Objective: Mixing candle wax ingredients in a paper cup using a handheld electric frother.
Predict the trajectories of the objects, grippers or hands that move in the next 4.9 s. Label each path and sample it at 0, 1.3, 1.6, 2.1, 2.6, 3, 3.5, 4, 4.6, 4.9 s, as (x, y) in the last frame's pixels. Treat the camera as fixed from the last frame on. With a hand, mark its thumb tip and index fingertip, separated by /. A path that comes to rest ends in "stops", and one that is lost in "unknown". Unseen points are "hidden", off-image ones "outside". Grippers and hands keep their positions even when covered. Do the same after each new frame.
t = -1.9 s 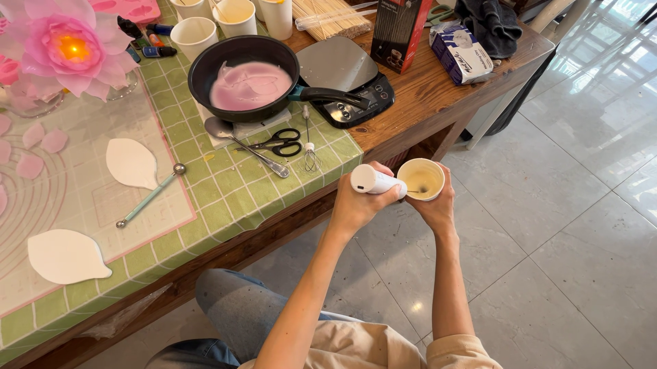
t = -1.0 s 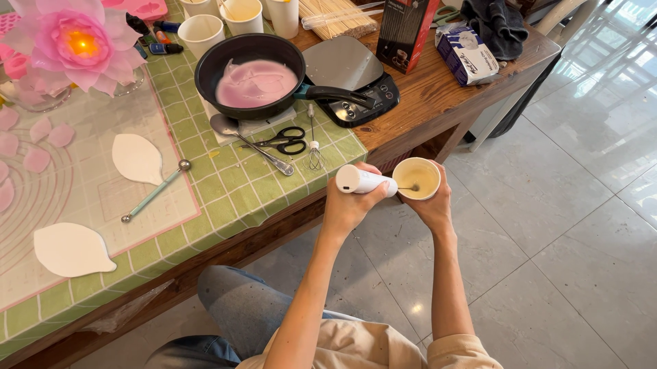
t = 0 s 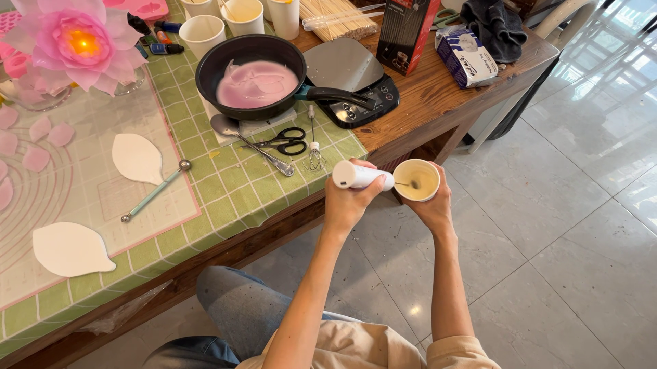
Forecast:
white handheld electric frother: (365, 178) (366, 178) (364, 178) (363, 177) (363, 178) (367, 179) (370, 181) (364, 180) (369, 172) (379, 176)

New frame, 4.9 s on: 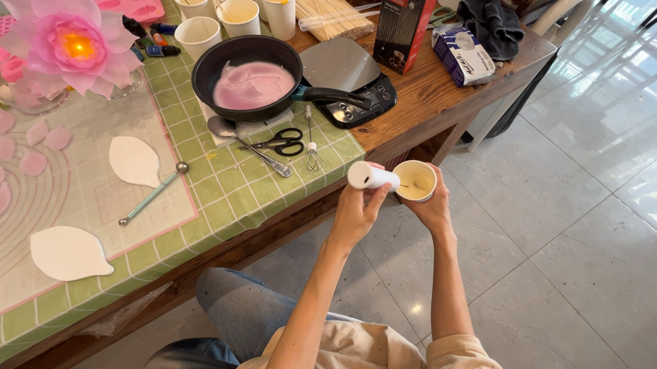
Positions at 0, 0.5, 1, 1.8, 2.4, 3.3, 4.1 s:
white handheld electric frother: (375, 178) (379, 184) (375, 187) (371, 192) (364, 196) (361, 212) (352, 209)
paper cup of pale yellow wax: (415, 181) (415, 182) (413, 183) (412, 184) (410, 185) (406, 193) (404, 193)
left hand: (390, 185)/(383, 171) (397, 187)/(380, 174) (391, 190)/(387, 181) (385, 189)/(381, 184) (377, 192)/(375, 187) (374, 209)/(370, 204) (364, 205)/(361, 201)
right hand: (397, 190)/(419, 165) (396, 191)/(420, 165) (395, 192)/(420, 166) (394, 193)/(418, 167) (391, 194)/(416, 166) (390, 204)/(412, 174) (387, 205)/(409, 175)

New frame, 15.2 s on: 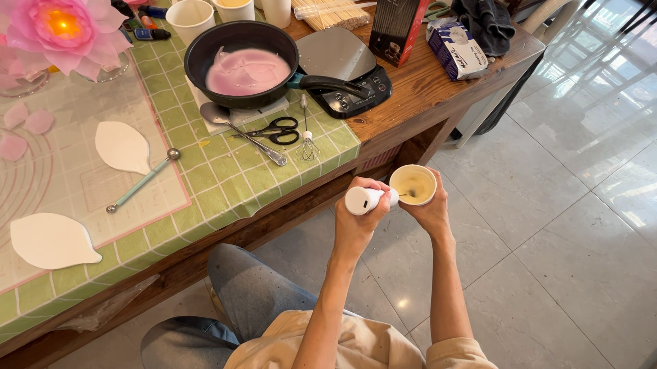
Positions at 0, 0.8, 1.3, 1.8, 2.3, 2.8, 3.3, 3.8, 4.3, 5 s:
white handheld electric frother: (372, 199) (375, 200) (372, 199) (376, 201) (376, 200) (377, 199) (375, 186) (379, 170) (382, 170) (386, 171)
paper cup of pale yellow wax: (413, 186) (415, 185) (415, 185) (415, 185) (415, 185) (415, 184) (418, 180) (426, 174) (427, 175) (431, 175)
left hand: (390, 194)/(383, 191) (394, 195)/(387, 191) (389, 194)/(383, 190) (395, 197)/(389, 194) (395, 196)/(388, 193) (396, 194)/(389, 192) (395, 182)/(388, 181) (396, 169)/(390, 166) (400, 169)/(393, 168) (404, 168)/(397, 165)
right hand: (395, 196)/(419, 169) (395, 196)/(419, 169) (394, 196)/(419, 169) (396, 195)/(419, 169) (396, 194)/(419, 169) (396, 193)/(421, 167) (398, 189)/(423, 163) (403, 183)/(429, 160) (404, 182)/(431, 160) (408, 181)/(436, 159)

